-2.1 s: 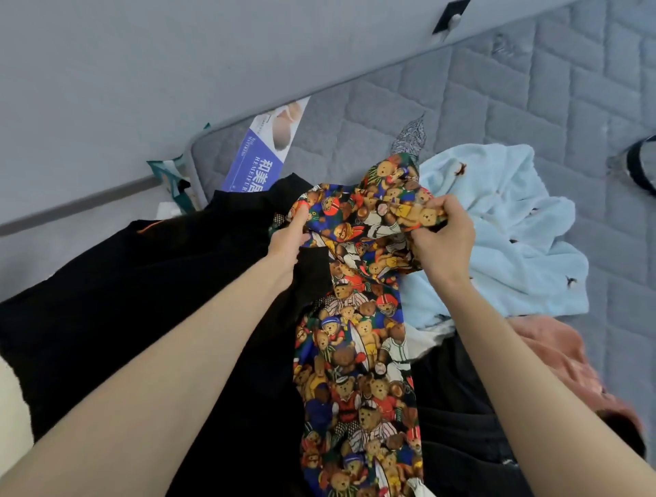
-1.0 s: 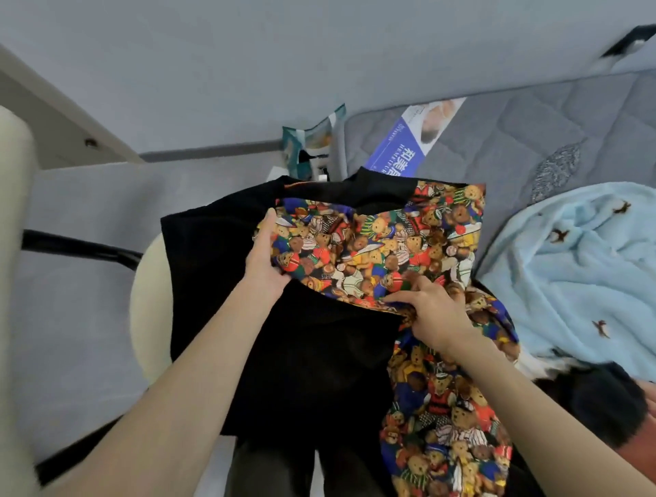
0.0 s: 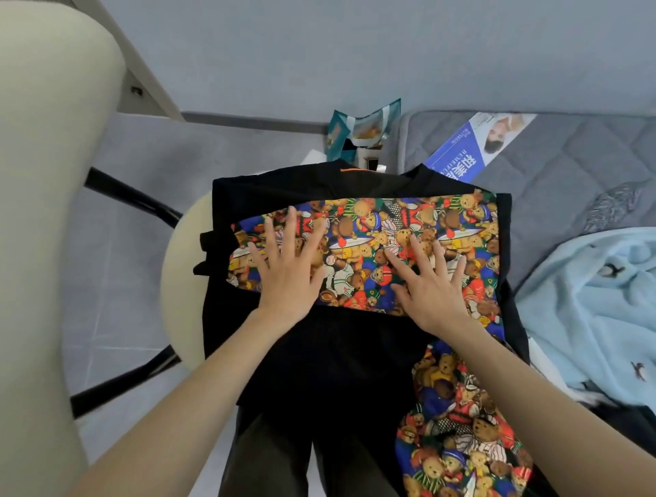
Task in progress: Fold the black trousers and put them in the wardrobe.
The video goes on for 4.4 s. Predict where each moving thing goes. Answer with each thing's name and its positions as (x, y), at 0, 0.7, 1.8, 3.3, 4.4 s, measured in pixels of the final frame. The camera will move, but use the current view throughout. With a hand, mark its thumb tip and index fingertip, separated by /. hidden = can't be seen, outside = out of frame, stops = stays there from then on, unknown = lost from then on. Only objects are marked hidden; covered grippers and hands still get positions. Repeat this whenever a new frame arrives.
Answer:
black top with teddy-bear print sleeves: (354, 302) (355, 292) (345, 260) (352, 318) (359, 203)
left hand: (324, 264)/(320, 217) (328, 213)/(313, 156) (263, 157)/(293, 124) (300, 318)/(296, 272) (226, 120)/(249, 72)
right hand: (393, 280)/(392, 245) (422, 221)/(439, 170) (471, 167)/(478, 149) (390, 329)/(392, 310) (480, 135)/(472, 101)

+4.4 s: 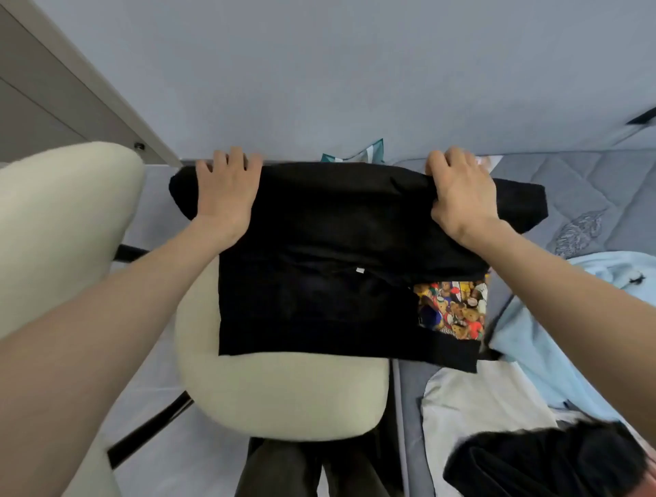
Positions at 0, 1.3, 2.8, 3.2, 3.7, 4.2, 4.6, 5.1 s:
black top with teddy-bear print sleeves: (348, 261) (347, 271) (353, 295) (336, 337) (329, 349) (313, 261) (307, 112) (312, 332)
left hand: (230, 199)/(247, 159) (316, 253)/(297, 224) (362, 249)/(343, 239) (297, 309)/(293, 312) (312, 269)/(301, 276) (233, 172)/(225, 176) (201, 161)/(195, 165) (271, 348)/(265, 337)
right hand: (447, 199)/(437, 172) (423, 278)/(447, 259) (421, 321)/(408, 281) (403, 283)/(406, 273) (364, 297)/(381, 304) (372, 186)/(367, 192) (387, 153)/(393, 140) (354, 349)/(357, 330)

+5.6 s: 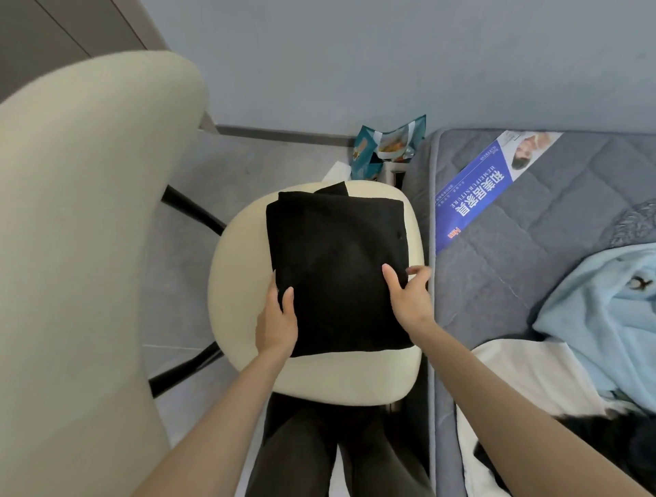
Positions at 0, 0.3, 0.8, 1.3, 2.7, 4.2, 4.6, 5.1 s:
black top with teddy-bear print sleeves: (340, 272) (341, 273) (341, 275) (338, 287) hidden hidden hidden hidden
left hand: (288, 287)/(274, 271) (331, 257)/(329, 223) (306, 244)/(286, 220) (301, 262)/(269, 242) unknown
right hand: (385, 266)/(401, 269) (352, 251)/(354, 215) (361, 237)/(377, 206) (365, 260)/(398, 231) unknown

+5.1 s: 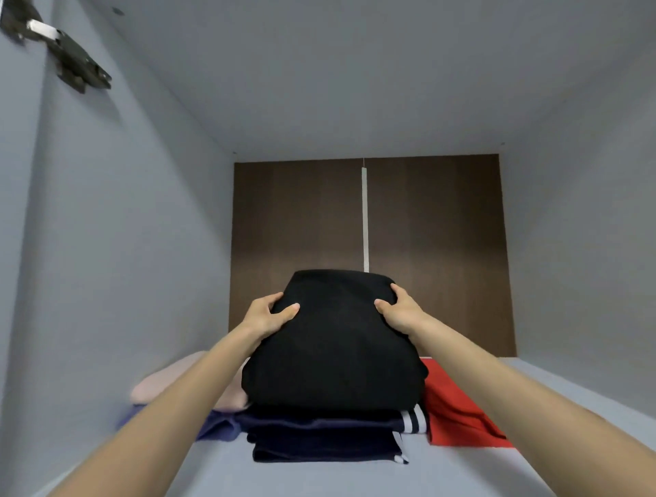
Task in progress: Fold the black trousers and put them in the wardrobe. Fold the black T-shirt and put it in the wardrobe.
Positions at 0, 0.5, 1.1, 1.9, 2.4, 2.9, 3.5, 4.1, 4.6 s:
black top with teddy-bear print sleeves: (334, 346) (335, 365) (344, 367) (333, 386) (333, 386) hidden hidden hidden hidden
left hand: (300, 305)/(282, 294) (323, 315)/(321, 307) (325, 335)/(326, 320) unknown
right hand: (376, 300)/(391, 284) (338, 317)/(336, 305) (371, 338)/(364, 318) unknown

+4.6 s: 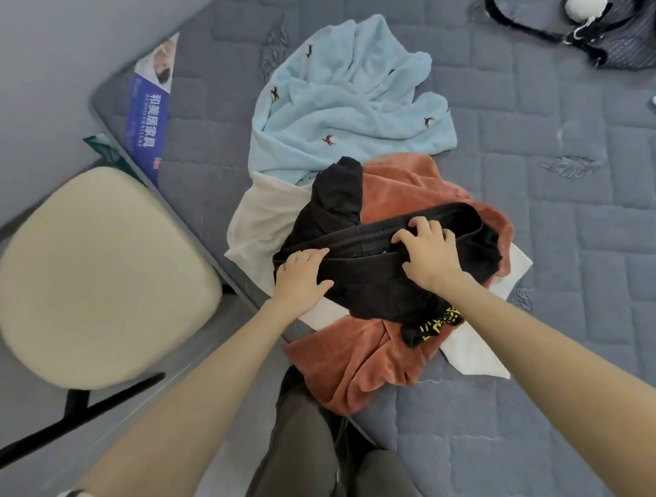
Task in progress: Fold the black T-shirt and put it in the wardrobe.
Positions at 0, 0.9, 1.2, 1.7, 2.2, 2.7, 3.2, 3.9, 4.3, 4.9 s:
black trousers with yellow print: (377, 264) (377, 258) (378, 260) (364, 272) (328, 396) outside outside outside outside outside
left hand: (331, 279)/(324, 248) (310, 236)/(304, 240) (322, 264)/(310, 226) (311, 276)/(299, 269) (158, 448)/(151, 427) unknown
right hand: (406, 263)/(397, 239) (404, 220)/(403, 214) (402, 234)/(392, 205) (412, 260)/(402, 244) (394, 336)/(375, 306) unknown

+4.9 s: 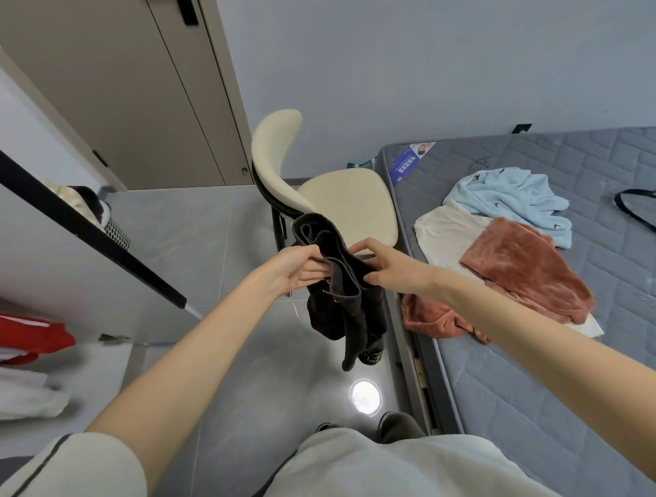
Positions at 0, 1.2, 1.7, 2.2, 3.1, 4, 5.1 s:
black trousers with yellow print: (343, 297) (374, 329) (355, 299) (386, 176) (364, 178) (357, 219) (366, 224)
left hand: (325, 260)/(332, 260) (343, 304)/(350, 265) (368, 268)/(342, 265) (357, 127)/(350, 119) (349, 212)/(356, 209) (350, 268)/(352, 233) (360, 248)/(365, 236)
right hand: (367, 281)/(348, 257) (412, 277)/(391, 252) (401, 283)/(399, 266) (413, 119)/(405, 108) (400, 204)/(389, 201) (381, 259)/(369, 230) (394, 257)/(381, 234)

